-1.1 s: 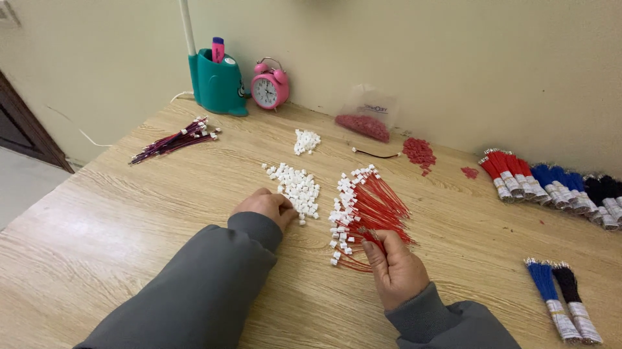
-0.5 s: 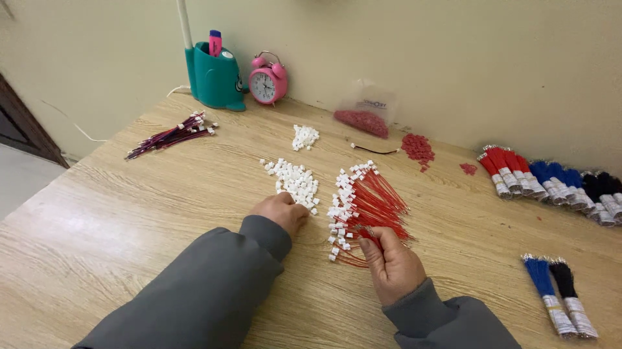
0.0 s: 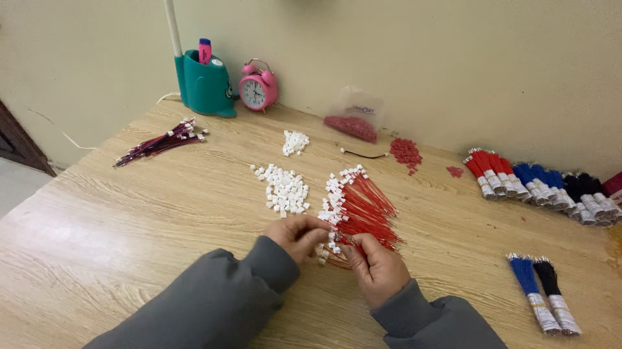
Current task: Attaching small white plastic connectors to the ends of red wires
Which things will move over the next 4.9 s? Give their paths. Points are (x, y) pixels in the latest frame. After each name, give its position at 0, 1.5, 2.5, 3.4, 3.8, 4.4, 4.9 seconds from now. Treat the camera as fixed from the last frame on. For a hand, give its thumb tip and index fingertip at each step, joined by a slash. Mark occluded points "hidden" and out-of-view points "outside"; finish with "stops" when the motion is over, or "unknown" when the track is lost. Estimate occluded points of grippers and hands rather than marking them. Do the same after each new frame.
bunch of red wires: (354, 244) (364, 252) (357, 242) (359, 249) (361, 249) (365, 249) (368, 249)
left hand: (325, 233)/(329, 231) (327, 233)/(335, 237) (290, 217)/(286, 211) (336, 243)/(341, 238) (333, 243)/(335, 240) (337, 245)/(338, 242) (330, 242)/(337, 232)
right hand: (347, 249)/(346, 247) (348, 251)/(351, 254) (354, 244)/(354, 247) (348, 252)/(351, 258) (349, 251)/(354, 259) (348, 250)/(348, 250) (345, 251)/(348, 245)

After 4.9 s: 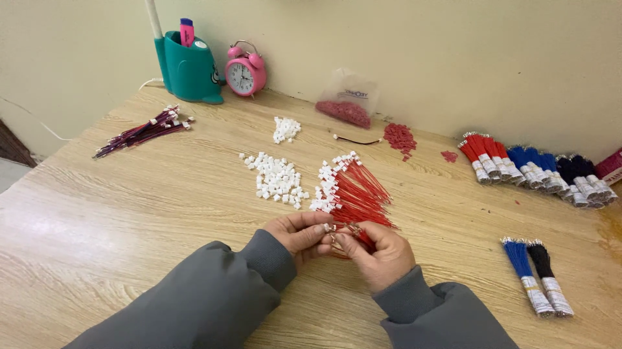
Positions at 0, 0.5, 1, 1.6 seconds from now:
bunch of red wires: (361, 236) (359, 237) (352, 244) (393, 222)
small white plastic connector: (328, 228) (329, 228) (342, 240) (358, 254)
left hand: (323, 230)/(330, 219) (321, 229)/(331, 219) (328, 232)/(335, 228) (308, 215)/(307, 201)
right hand: (338, 238)/(340, 232) (340, 239)/(345, 240) (342, 243)/(339, 242) (380, 218)/(374, 206)

